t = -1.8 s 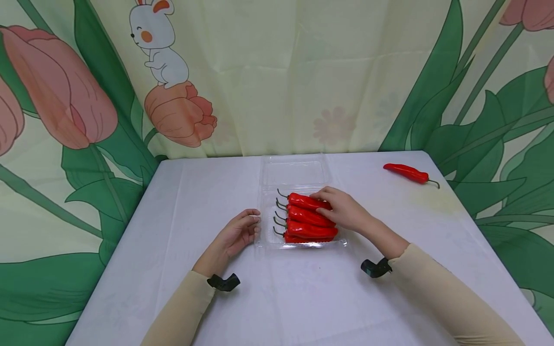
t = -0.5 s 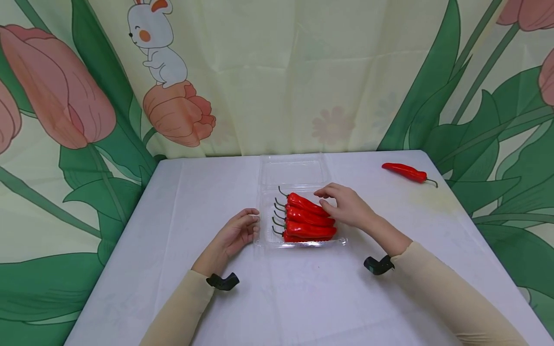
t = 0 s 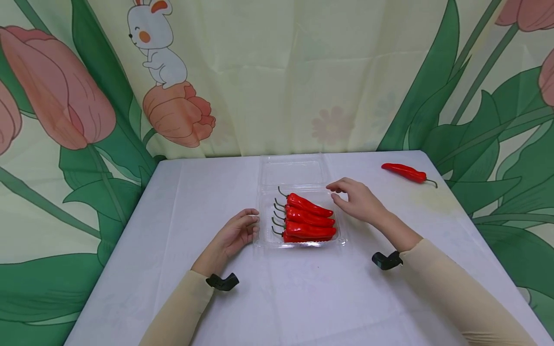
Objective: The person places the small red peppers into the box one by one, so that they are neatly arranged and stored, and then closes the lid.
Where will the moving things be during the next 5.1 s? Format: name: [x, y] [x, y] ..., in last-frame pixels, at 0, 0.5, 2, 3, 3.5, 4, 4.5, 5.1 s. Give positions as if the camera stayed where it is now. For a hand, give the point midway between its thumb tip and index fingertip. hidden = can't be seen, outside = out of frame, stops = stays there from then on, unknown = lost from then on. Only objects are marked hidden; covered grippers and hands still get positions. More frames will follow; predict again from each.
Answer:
small red pepper: [405, 171] [405, 171] [405, 171] [405, 172] [400, 177] [387, 182] [387, 188] [384, 184]
right hand: [333, 194] [351, 188] [416, 178] [420, 176] [412, 184] [397, 187] [393, 189] [389, 183]

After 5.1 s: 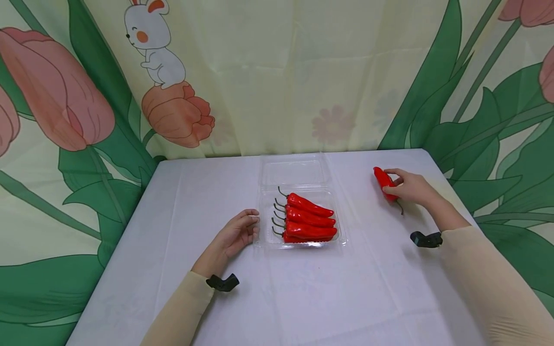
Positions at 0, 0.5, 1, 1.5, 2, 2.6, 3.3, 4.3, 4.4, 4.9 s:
small red pepper: [385, 184] [371, 177] [343, 179] [321, 185] [293, 195] [266, 207] [264, 218] [268, 220] stops
right hand: [391, 183] [374, 174] [345, 178] [323, 182] [293, 190] [265, 206] [262, 221] [269, 233] [269, 234] [272, 229]

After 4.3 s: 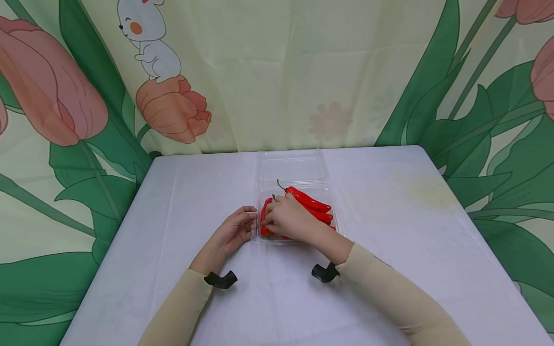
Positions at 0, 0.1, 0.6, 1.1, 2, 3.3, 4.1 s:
clear plastic box with hinged lid: [296, 202] [296, 202] [296, 202] [296, 202] [296, 202] [296, 211] [297, 218]
left hand: [256, 212] [257, 212] [257, 212] [255, 203] [254, 172] [256, 208] [258, 247]
right hand: [266, 230] [267, 231] [270, 226] [307, 183] [336, 166] [341, 204] [343, 248]

